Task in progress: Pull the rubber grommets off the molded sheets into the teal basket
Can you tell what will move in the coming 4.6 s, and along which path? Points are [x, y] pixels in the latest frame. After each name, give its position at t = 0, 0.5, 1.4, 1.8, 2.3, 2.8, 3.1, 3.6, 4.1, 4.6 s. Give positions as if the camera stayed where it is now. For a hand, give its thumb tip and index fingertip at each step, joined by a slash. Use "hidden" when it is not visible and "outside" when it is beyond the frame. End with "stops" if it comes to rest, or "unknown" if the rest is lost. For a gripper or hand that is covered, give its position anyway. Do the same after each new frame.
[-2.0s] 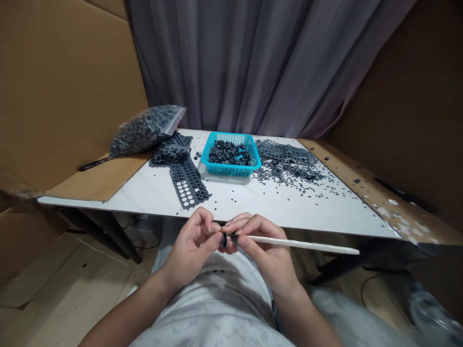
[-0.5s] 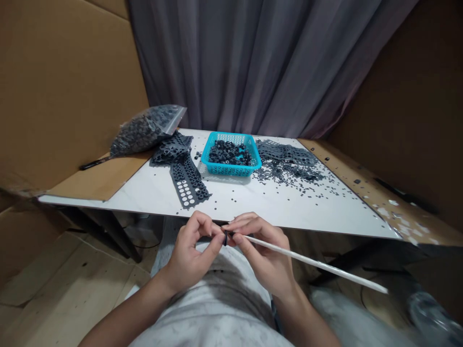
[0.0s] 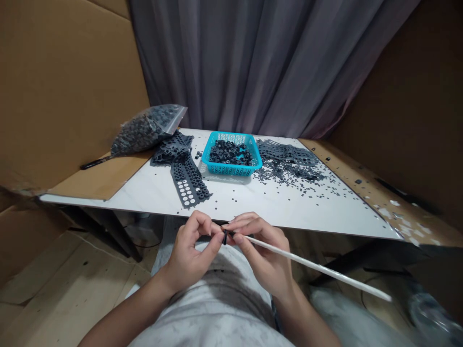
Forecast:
long white stick tool: [311, 264] [312, 271] [301, 79] [278, 80] [267, 91] [261, 98] [260, 97] [261, 96] [262, 100] [256, 110]
small black rubber grommet: [225, 237] [225, 237] [234, 106] [234, 95] [233, 105] [230, 113] stops
left hand: [220, 233]/[209, 236] [219, 232]/[208, 235] [233, 99]/[229, 108] [234, 90]/[234, 96] [232, 102]/[230, 107] [230, 108]/[228, 115] [230, 108]/[227, 115] [230, 109]/[228, 116] [230, 112]/[228, 118] [231, 114]/[228, 118]
right hand: [236, 237]/[234, 242] [235, 237]/[234, 240] [249, 88]/[249, 96] [242, 88]/[242, 91] [240, 101]/[241, 102] [237, 107]/[237, 108] [236, 107]/[237, 107] [235, 106]/[237, 106] [236, 109]/[236, 110] [235, 112]/[235, 112]

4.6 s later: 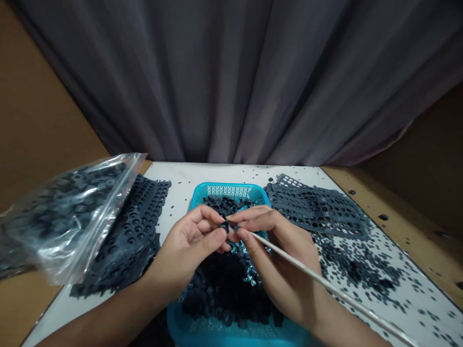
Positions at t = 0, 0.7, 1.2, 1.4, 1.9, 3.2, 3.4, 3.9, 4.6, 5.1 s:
long white stick tool: [324, 283] [347, 260] [340, 272] [333, 277] [318, 286] [316, 287] [319, 288] [328, 287] [325, 254] [334, 282]
left hand: [229, 227]/[221, 226] [229, 223]/[225, 226] [229, 222]/[225, 232] [228, 225]/[222, 235] [226, 225]/[222, 234] [222, 223]/[212, 227] [223, 222]/[218, 222] [224, 224]/[225, 235] [219, 225]/[215, 236] [218, 228]/[217, 241]
right hand: [241, 230]/[242, 240] [246, 225]/[248, 232] [239, 234]/[241, 239] [238, 235]/[240, 243] [236, 237]/[235, 241] [234, 239]/[236, 244] [235, 237]/[236, 242] [239, 234]/[240, 239] [236, 231]/[240, 237] [234, 238]/[238, 248]

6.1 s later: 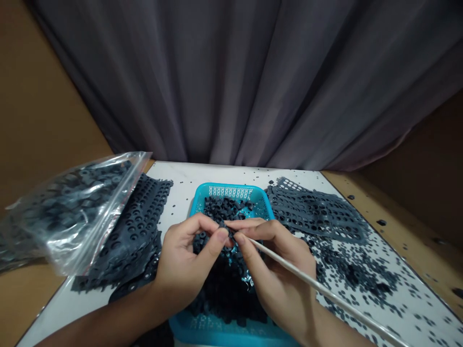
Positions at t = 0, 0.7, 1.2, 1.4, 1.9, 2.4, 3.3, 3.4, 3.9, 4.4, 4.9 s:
long white stick tool: [321, 288] [346, 264] [343, 275] [335, 282] [344, 278] [352, 266] [347, 277] [347, 278] [344, 288] [353, 268] [353, 274]

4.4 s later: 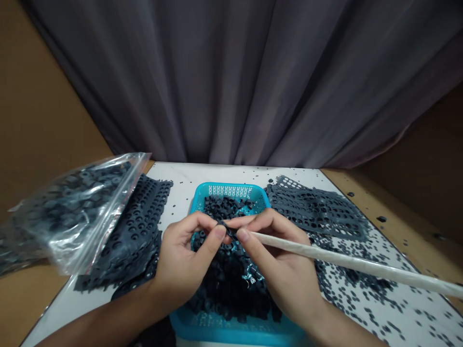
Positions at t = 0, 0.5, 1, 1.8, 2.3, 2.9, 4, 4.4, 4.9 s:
long white stick tool: [346, 260] [345, 266] [344, 269] [338, 283] [349, 256] [342, 266] [321, 244] [337, 267] [343, 258]
left hand: [221, 227]/[221, 238] [221, 225]/[221, 237] [221, 226]/[221, 238] [223, 228]/[225, 242] [222, 226]/[222, 239] [220, 225]/[222, 238] [226, 227]/[223, 250] [223, 222]/[230, 246] [223, 228]/[223, 242]

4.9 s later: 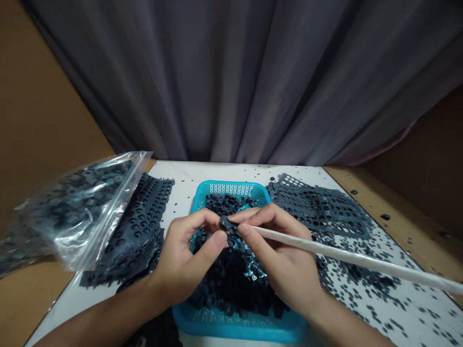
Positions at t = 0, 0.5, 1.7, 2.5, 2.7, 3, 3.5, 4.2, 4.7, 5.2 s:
long white stick tool: [346, 256] [310, 232] [319, 278] [318, 279] [316, 279] [318, 276] [321, 279] [325, 277] [320, 277] [327, 274]
left hand: [224, 226]/[225, 240] [221, 222]/[220, 245] [219, 226]/[212, 248] [218, 225]/[212, 247] [218, 226]/[212, 248] [218, 224]/[213, 247] [218, 225]/[212, 248] stops
right hand: [239, 225]/[245, 233] [237, 219]/[246, 230] [235, 233]/[239, 240] [235, 234]/[238, 241] [234, 235]/[237, 241] [235, 233]/[238, 240] [233, 231]/[234, 238] [234, 236]/[237, 240] [234, 233]/[235, 241] [236, 227]/[238, 235]

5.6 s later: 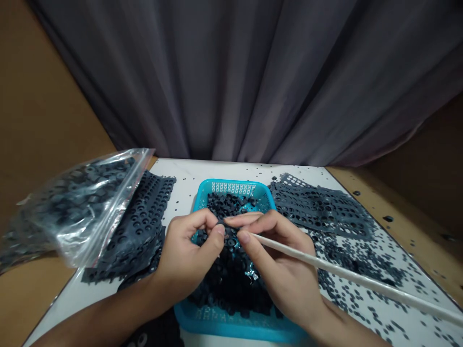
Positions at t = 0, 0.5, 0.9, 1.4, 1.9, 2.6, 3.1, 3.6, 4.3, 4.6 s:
long white stick tool: [343, 274] [334, 280] [339, 281] [346, 268] [339, 277] [348, 266] [342, 280] [343, 284] [341, 280] [346, 252]
small black rubber grommet: [221, 224] [222, 223] [223, 227] [221, 223] [222, 224] [222, 224] [222, 225] [222, 225] [223, 224] [223, 243]
left hand: [220, 223]/[216, 245] [221, 223]/[216, 246] [220, 226]/[216, 250] [220, 224]/[216, 247] [221, 225]/[216, 249] [220, 225]/[216, 248] [220, 224]/[216, 247] [219, 225]/[215, 248] [221, 225]/[215, 248] [226, 231]/[214, 255]
right hand: [239, 233]/[243, 240] [239, 232]/[243, 239] [236, 230]/[239, 240] [239, 231]/[246, 240] [238, 232]/[243, 240] [241, 233]/[248, 242] [241, 236]/[248, 245] [241, 236]/[248, 246] [242, 231]/[247, 239] [246, 227]/[253, 234]

